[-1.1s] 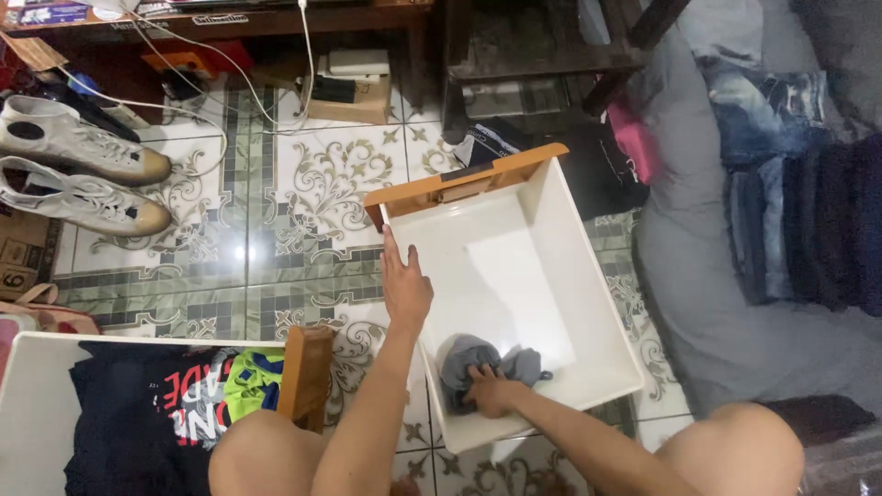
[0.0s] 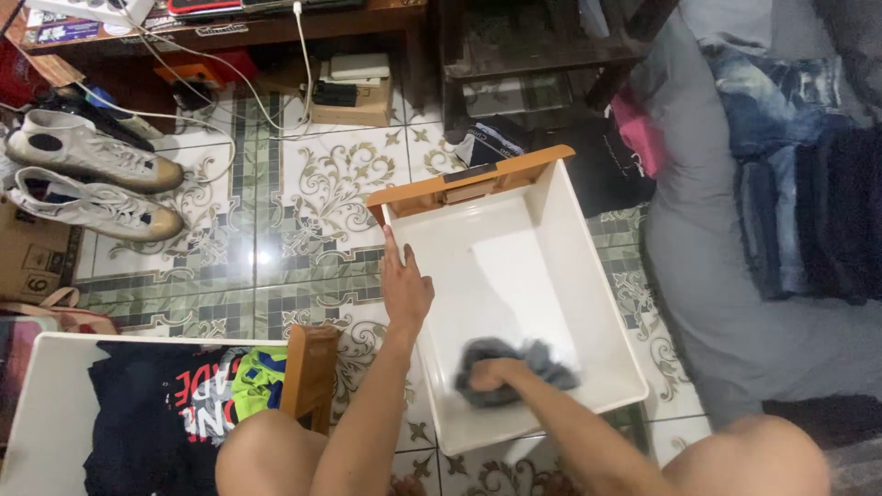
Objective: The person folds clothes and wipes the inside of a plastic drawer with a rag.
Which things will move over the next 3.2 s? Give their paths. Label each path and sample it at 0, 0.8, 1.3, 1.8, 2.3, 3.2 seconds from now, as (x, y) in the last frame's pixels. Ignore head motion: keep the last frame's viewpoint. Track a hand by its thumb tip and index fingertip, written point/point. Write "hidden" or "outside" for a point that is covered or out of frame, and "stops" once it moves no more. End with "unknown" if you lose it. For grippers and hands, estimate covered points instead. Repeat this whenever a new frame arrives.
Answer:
white plastic drawer with orange front: (507, 298) (513, 289) (512, 295) (519, 287) (522, 282) (562, 317)
gray rag: (510, 371) (497, 372) (499, 363) (501, 365) (503, 362) (737, 278)
left hand: (418, 278)/(405, 245) (423, 272)/(410, 248) (428, 276)/(413, 251) (445, 285)/(422, 240) (455, 286)/(430, 250) (385, 231)/(347, 221)
right hand: (482, 382)/(487, 383) (472, 398)/(472, 394) (477, 390)/(476, 384) (482, 415)/(477, 393) (485, 413)/(490, 400) (717, 357)/(730, 309)

